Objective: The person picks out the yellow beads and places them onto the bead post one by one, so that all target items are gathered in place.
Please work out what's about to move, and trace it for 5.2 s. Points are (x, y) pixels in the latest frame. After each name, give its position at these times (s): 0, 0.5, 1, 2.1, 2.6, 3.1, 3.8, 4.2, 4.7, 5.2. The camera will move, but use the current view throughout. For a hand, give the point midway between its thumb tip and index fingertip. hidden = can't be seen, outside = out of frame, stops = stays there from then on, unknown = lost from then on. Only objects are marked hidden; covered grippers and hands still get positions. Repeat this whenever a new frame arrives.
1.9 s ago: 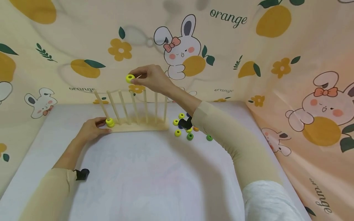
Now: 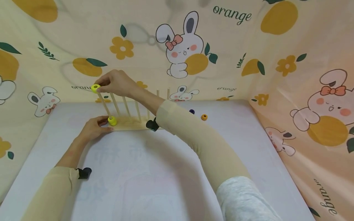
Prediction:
yellow bead: (96, 88) (97, 91) (111, 117) stops
right hand: (99, 90) (100, 93) (101, 87) (128, 74) (146, 76) (161, 79) (180, 89) (187, 99) (195, 109) (199, 116)

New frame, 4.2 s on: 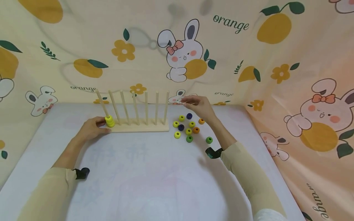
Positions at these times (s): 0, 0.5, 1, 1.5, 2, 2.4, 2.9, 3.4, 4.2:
yellow bead: (192, 124) (192, 124) (192, 124) (192, 124) (189, 125) (189, 125) (189, 124) (189, 119) (187, 107)
right hand: (186, 103) (193, 112) (197, 120) (197, 123) (193, 124) (192, 124) (192, 123) (192, 119) (189, 106)

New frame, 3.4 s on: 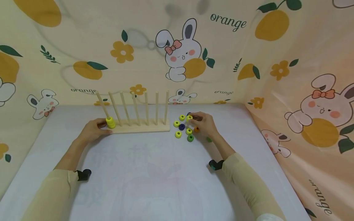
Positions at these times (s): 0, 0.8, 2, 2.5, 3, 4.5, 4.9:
yellow bead: (189, 118) (186, 106) (177, 86) (161, 83) (149, 82) (102, 85) (95, 88)
right hand: (193, 118) (189, 106) (179, 87) (165, 83) (152, 82) (105, 85) (98, 88)

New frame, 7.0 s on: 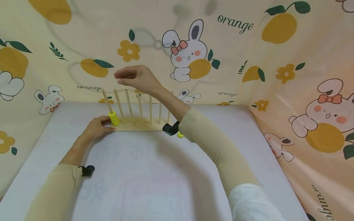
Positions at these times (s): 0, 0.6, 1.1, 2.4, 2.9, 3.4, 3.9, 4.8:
right hand: (120, 79) (143, 84) (163, 90) (192, 112) (196, 120) (197, 126) (196, 130) (193, 130)

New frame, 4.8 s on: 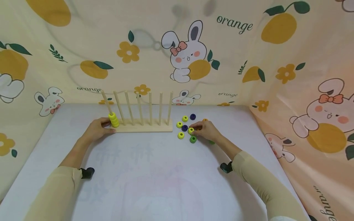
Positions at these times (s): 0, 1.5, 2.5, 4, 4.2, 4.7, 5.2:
yellow bead: (191, 130) (191, 106) (180, 91) (148, 81) (141, 82) (126, 83) (115, 83)
right hand: (193, 130) (193, 107) (183, 91) (150, 81) (144, 82) (130, 85) (118, 84)

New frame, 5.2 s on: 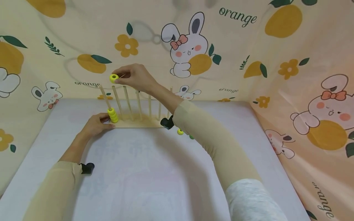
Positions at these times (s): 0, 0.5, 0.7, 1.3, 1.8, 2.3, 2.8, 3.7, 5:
yellow bead: (114, 78) (105, 81) (102, 81) (101, 86) (110, 108) stops
right hand: (117, 79) (109, 81) (106, 82) (103, 87) (106, 86) (112, 78) (133, 75) (172, 80) (189, 103)

